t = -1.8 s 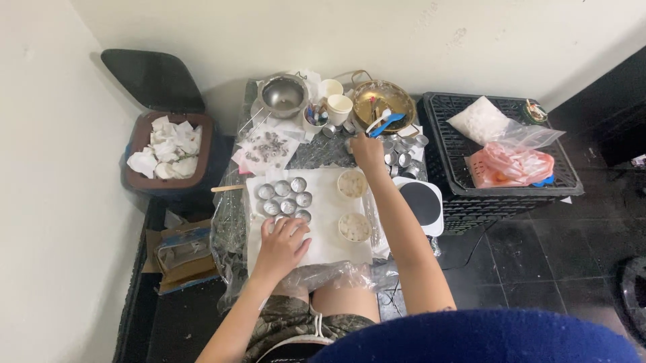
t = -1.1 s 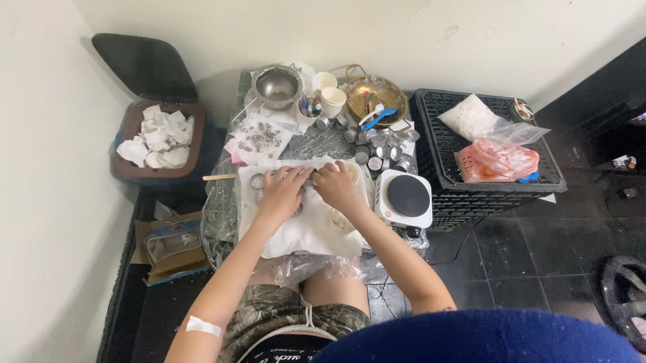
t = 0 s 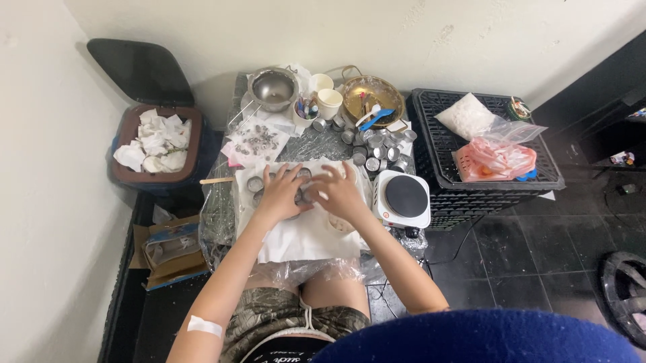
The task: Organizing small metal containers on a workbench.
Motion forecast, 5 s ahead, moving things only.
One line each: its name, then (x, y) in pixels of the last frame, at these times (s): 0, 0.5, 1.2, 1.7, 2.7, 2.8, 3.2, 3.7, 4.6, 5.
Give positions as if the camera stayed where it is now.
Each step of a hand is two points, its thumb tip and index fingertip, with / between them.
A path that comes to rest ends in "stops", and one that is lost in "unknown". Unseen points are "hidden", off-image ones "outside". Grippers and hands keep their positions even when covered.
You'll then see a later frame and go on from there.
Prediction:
small round metal tin: hidden hidden hidden hidden hidden hidden hidden hidden (321, 214) (333, 189)
left hand: (311, 209)/(305, 178) (317, 209)/(316, 188) (314, 203)/(308, 179) (294, 219)/(291, 194) (295, 216)/(294, 202) (291, 214)/(289, 205) (287, 231)/(277, 219) (292, 229)/(281, 204) (298, 202)/(292, 188) (311, 198)/(309, 177)
right hand: (317, 195)/(314, 191) (356, 148)/(372, 127) (342, 166)/(347, 149) (307, 211)/(304, 192) (317, 204)/(311, 191) (314, 206)/(312, 192) (304, 206)/(308, 191) (320, 192)/(322, 182) (326, 193)/(319, 194) (341, 179)/(335, 179)

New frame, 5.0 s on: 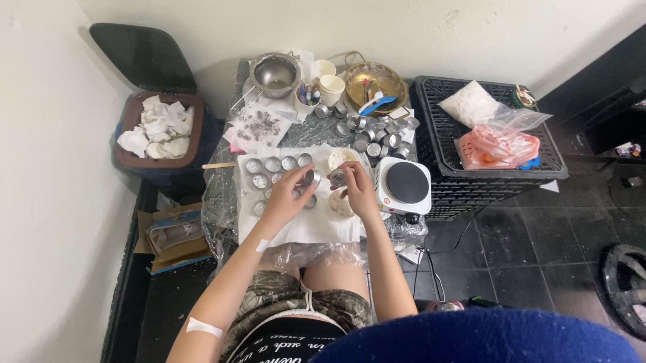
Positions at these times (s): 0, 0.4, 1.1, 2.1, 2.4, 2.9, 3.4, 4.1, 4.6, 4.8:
paper cup of white wax flakes: (343, 160) (343, 160) (343, 160) (343, 133) (326, 120) (327, 132) stops
paper cup of white wax flakes: (341, 204) (341, 204) (341, 204) (341, 204) (341, 204) (343, 198) (353, 139) (324, 116) (330, 118) (330, 118)
left hand: (315, 187)/(314, 166) (321, 173)/(326, 154) (305, 171)/(306, 152) (302, 178)/(296, 154) (319, 181)/(317, 164) (319, 180)/(316, 163) (322, 200)/(327, 172) (342, 219)/(348, 203) (355, 249)/(347, 214) (353, 246)/(348, 210)
right hand: (345, 168)/(340, 168) (330, 181)/(338, 175) (325, 188)/(328, 185) (341, 149)/(342, 144) (326, 133)/(327, 129) (334, 215)/(337, 175) (342, 173)/(343, 137) (320, 137)/(329, 102) (354, 137)/(351, 132) (361, 150)/(358, 146)

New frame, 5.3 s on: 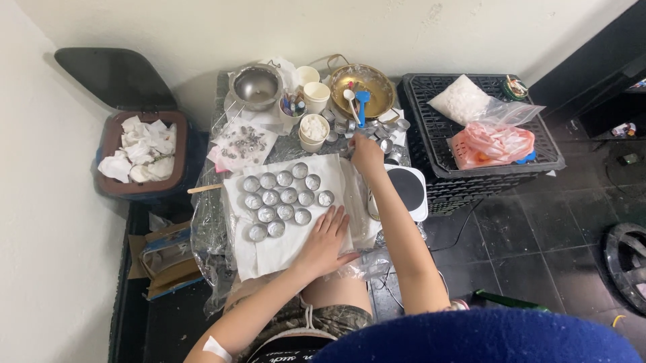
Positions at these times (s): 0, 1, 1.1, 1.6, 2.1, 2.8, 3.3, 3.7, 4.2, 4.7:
small round metal tin: hidden hidden hidden hidden hidden (363, 146) (334, 174) (339, 168) (340, 173) (324, 162)
small round metal tin: hidden hidden hidden hidden hidden hidden (326, 178) (311, 192) (310, 199) (303, 218)
left hand: (359, 256)/(343, 215) (346, 251)/(335, 215) (346, 247)/(337, 212) (346, 245)/(340, 214) (347, 243)/(341, 216) (343, 240)/(339, 215) (329, 190)/(322, 164) (311, 188)/(308, 176) (306, 195)/(307, 185) (318, 221)/(314, 212)
right hand: (356, 149)/(353, 144) (359, 225)/(342, 212) (362, 224)/(344, 207) (351, 190)/(353, 185) (352, 186)/(354, 182) (361, 155)/(362, 142) (337, 181)/(332, 165) (340, 174)/(342, 163) (345, 174)/(344, 164) (328, 158)/(328, 152)

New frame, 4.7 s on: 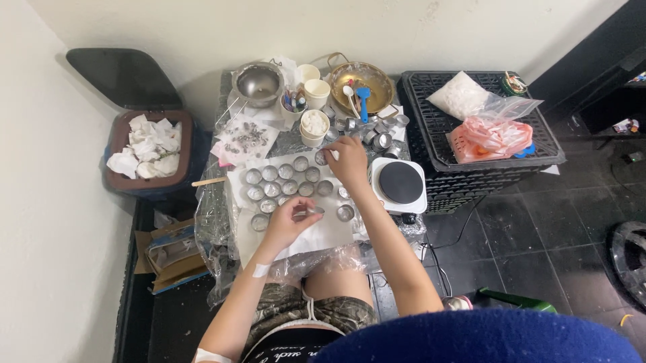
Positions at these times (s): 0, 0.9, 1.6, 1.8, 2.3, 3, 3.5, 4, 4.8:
small round metal tin: (345, 213) (345, 213) (345, 213) (345, 213) (345, 213) (325, 197) (346, 202) (346, 213) (345, 213)
left hand: (317, 216)/(313, 207) (318, 234)/(315, 214) (348, 239)/(347, 220) (345, 237)/(346, 220) (343, 231)/(346, 215) (341, 230)/(346, 216) (343, 235)/(346, 221) (345, 231)/(344, 214) (346, 237)/(345, 218)
right hand: (327, 154)/(327, 148) (328, 157)/(330, 154) (323, 155)/(330, 145) (328, 155)/(330, 145) (343, 181)/(336, 174) (322, 210)/(320, 192) (343, 213)/(353, 197) (356, 174)/(361, 160) (351, 149)/(352, 136)

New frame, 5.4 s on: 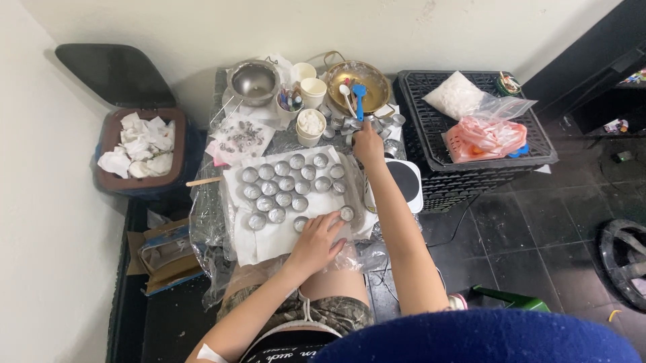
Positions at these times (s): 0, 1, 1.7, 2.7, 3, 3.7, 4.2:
left hand: (343, 242)/(341, 223) (345, 242)/(341, 233) (344, 250)/(344, 234) (343, 234)/(345, 223) (343, 230)/(344, 218) (342, 234)/(341, 226) (327, 214)/(324, 203)
right hand: (358, 141)/(354, 141) (350, 144)/(350, 143) (329, 207)/(326, 200) (354, 208)/(351, 205) (370, 180)/(363, 178) (372, 139)/(366, 127) (341, 192)/(335, 178)

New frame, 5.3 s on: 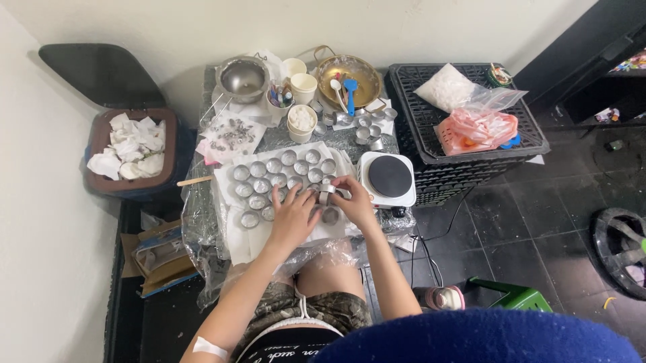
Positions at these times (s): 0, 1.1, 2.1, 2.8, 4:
left hand: (320, 211)/(314, 198) (328, 212)/(318, 188) (255, 237)/(224, 212) (270, 225)/(248, 196) (334, 219)/(330, 206)
right hand: (331, 196)/(334, 184) (331, 190)/(338, 181) (318, 219)/(327, 195) (322, 207)/(324, 191) (368, 150)/(376, 128)

